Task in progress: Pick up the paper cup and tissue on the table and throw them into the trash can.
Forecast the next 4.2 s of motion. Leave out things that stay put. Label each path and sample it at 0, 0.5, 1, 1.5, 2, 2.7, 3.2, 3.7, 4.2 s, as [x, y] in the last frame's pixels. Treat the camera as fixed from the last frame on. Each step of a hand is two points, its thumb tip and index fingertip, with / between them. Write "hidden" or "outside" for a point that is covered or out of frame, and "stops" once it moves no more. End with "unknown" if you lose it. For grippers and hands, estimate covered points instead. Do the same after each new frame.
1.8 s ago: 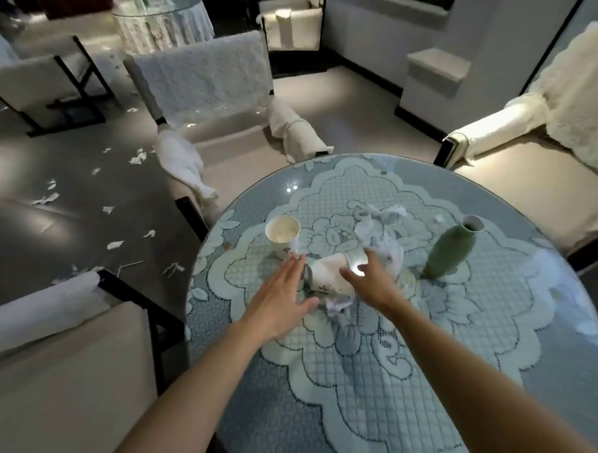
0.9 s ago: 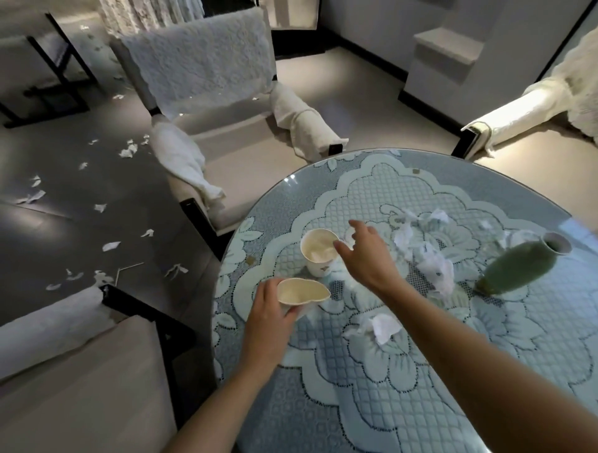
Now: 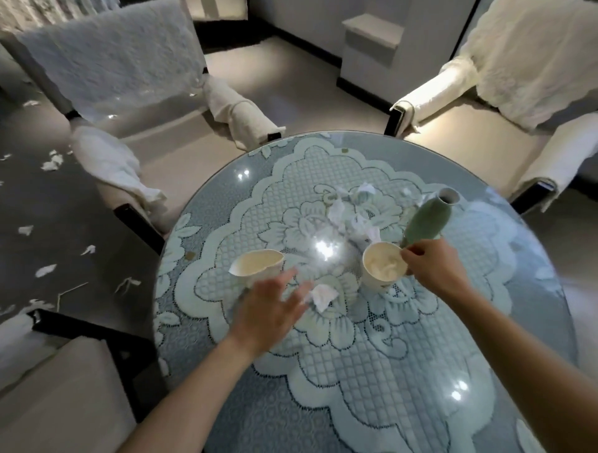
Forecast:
squashed white paper cup: [258, 267] [258, 267] [258, 267] [258, 267] [258, 267] [273, 270] [291, 253] [295, 234] [292, 230]
round white paper cup: [383, 266] [383, 286] stops
small crumpled white tissue: [323, 296] [358, 255] [381, 290] [381, 290] [381, 290] [381, 290] [381, 290] [381, 290] hidden
large crumpled white tissue: [358, 224] [358, 224] [358, 224] [371, 245] [275, 238] [271, 262] [289, 247] [296, 227] [288, 221]
left hand: [308, 302]/[306, 274] [361, 259]/[357, 247] [392, 237]/[385, 226] [371, 234]/[375, 225] [267, 235]/[268, 224] [261, 263]/[258, 255] [280, 262]/[283, 237] [302, 238]/[296, 223] [292, 234]/[289, 219]
right hand: [403, 249]/[400, 261] [426, 252]/[407, 278] [439, 247]/[412, 271] [438, 236]/[406, 254] [422, 209]/[392, 232] [421, 212]/[388, 237] [398, 205]/[374, 223] [391, 168]/[415, 178] [339, 164]/[346, 182]

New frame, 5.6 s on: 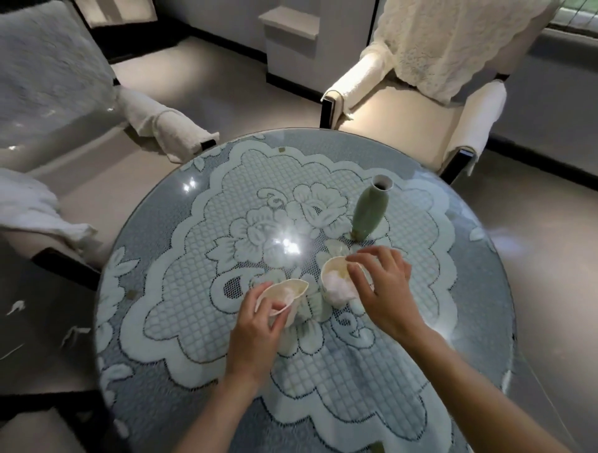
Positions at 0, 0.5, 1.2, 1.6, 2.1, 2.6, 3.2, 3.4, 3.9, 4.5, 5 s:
squashed white paper cup: [284, 299] [288, 296] [273, 305] [277, 307] [359, 289] outside outside outside [528, 60] [368, 8] outside
round white paper cup: [340, 281] [333, 280] [330, 287] [334, 286] [426, 296] outside outside outside [520, 61] [382, 15] outside
large crumpled white tissue: [283, 296] [282, 297] [269, 305] [274, 308] [353, 289] [594, 281] outside outside [512, 71] [361, 19] outside
left hand: [288, 309]/[281, 309] [293, 303]/[279, 290] [282, 310]/[264, 282] [285, 314]/[268, 286] [372, 308]/[353, 264] outside outside outside [524, 68]/[504, 59] [370, 15]/[354, 12] outside
right hand: [349, 265]/[342, 263] [314, 298]/[336, 240] [313, 261]/[311, 256] [312, 309]/[322, 275] [409, 314]/[461, 258] outside outside outside [543, 58]/[532, 28] [390, 9]/outside outside

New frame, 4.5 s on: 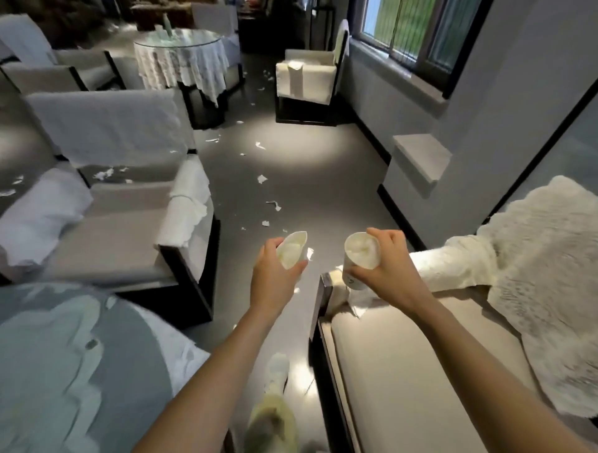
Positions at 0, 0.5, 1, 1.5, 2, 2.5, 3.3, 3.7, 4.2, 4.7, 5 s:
squashed white paper cup: [292, 250] [273, 105] [282, 53] [271, 33] [263, 18] [249, 11] [260, 1] [266, 2] [283, 5] [300, 29] [302, 39]
round white paper cup: [361, 257] [306, 103] [303, 54] [288, 31] [275, 17] [260, 12] [268, 1] [273, 2] [288, 7] [303, 30] hidden
large crumpled white tissue: [290, 253] [272, 106] [281, 53] [270, 32] [263, 17] [249, 11] [260, 0] [266, 2] [283, 4] [300, 28] hidden
left hand: [308, 255]/[288, 238] [279, 108]/[271, 99] [287, 54]/[280, 49] [274, 32]/[269, 30] [266, 17]/[261, 14] [252, 11]/[248, 8] [262, 1]/outside [267, 2]/[266, 0] [284, 5]/[283, 3] [300, 28]/[301, 28] [302, 38]/[304, 39]
right hand: [345, 266]/[362, 229] [298, 105]/[310, 91] [298, 55]/[306, 47] [284, 32]/[288, 25] [272, 18]/[275, 12] [257, 12]/[261, 9] [265, 1]/outside [271, 2]/outside [286, 6]/[290, 5] [300, 30]/[306, 30] [301, 39]/[306, 40]

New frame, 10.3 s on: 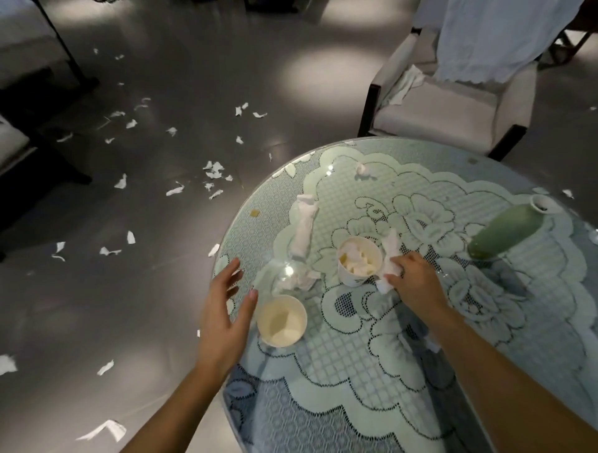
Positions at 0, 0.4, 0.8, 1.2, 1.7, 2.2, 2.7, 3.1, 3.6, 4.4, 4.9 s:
white paper cup: [281, 321] [281, 321] [281, 321] [287, 328] [293, 316] [288, 285] [266, 276] [277, 289] [302, 264] [312, 283] [426, 314]
white paper cup with scraps inside: [358, 261] [358, 261] [358, 261] [358, 261] [358, 261] [358, 261] [358, 261] [358, 261] [358, 261] [357, 257] [497, 308]
white tissue strip: [390, 262] [369, 241] [360, 239] [357, 244] [357, 244] [357, 244] [357, 244] [357, 244] [357, 244] [348, 243] [484, 274]
crumpled white tissue piece: [299, 279] [306, 279] [281, 272] [286, 293] [293, 321] [288, 289] [268, 281] [278, 294] [303, 270] [312, 288] [421, 319]
small white tissue scrap: [433, 344] [433, 344] [433, 344] [433, 344] [412, 304] [360, 237] hidden hidden hidden hidden hidden
long folded white tissue: [304, 226] [304, 226] [304, 226] [304, 226] [304, 226] [304, 226] [296, 226] [368, 160] [359, 175] [355, 262] hidden
tiny crumpled tissue wad: [363, 171] [363, 171] [363, 171] [363, 171] [363, 171] [363, 171] [363, 171] [371, 159] [362, 178] hidden hidden
left hand: [260, 285]/[242, 258] [301, 287]/[307, 268] [274, 269]/[281, 262] [295, 331]/[296, 339] [309, 336]/[286, 282] [312, 300]/[283, 251] [288, 296]/[255, 249] [288, 333]/[261, 272] [325, 287]/[293, 239] [333, 300]/[301, 246] [448, 352]/[434, 260]
right hand: [388, 274]/[392, 261] [375, 235]/[366, 225] [356, 238]/[360, 255] [397, 281]/[405, 260] [417, 296]/[411, 288] [347, 229]/[349, 223] [298, 229]/[295, 226] [358, 162]/[370, 142] [346, 177]/[346, 172] [337, 272]/[344, 257] [474, 315]/[516, 274]

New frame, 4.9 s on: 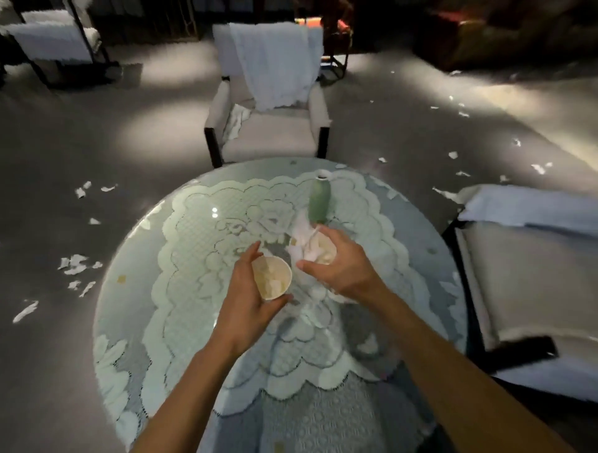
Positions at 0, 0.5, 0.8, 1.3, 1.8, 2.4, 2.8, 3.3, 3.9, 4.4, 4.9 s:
white paper cup: [271, 277] outside outside hidden hidden hidden hidden outside hidden hidden hidden
white paper cup with scraps inside: [315, 250] outside outside hidden hidden hidden hidden hidden hidden hidden hidden
white tissue strip: [302, 234] outside outside hidden hidden hidden hidden hidden hidden hidden hidden
left hand: [294, 295]/[258, 239] outside outside unknown
right hand: [297, 262]/[314, 224] outside outside unknown

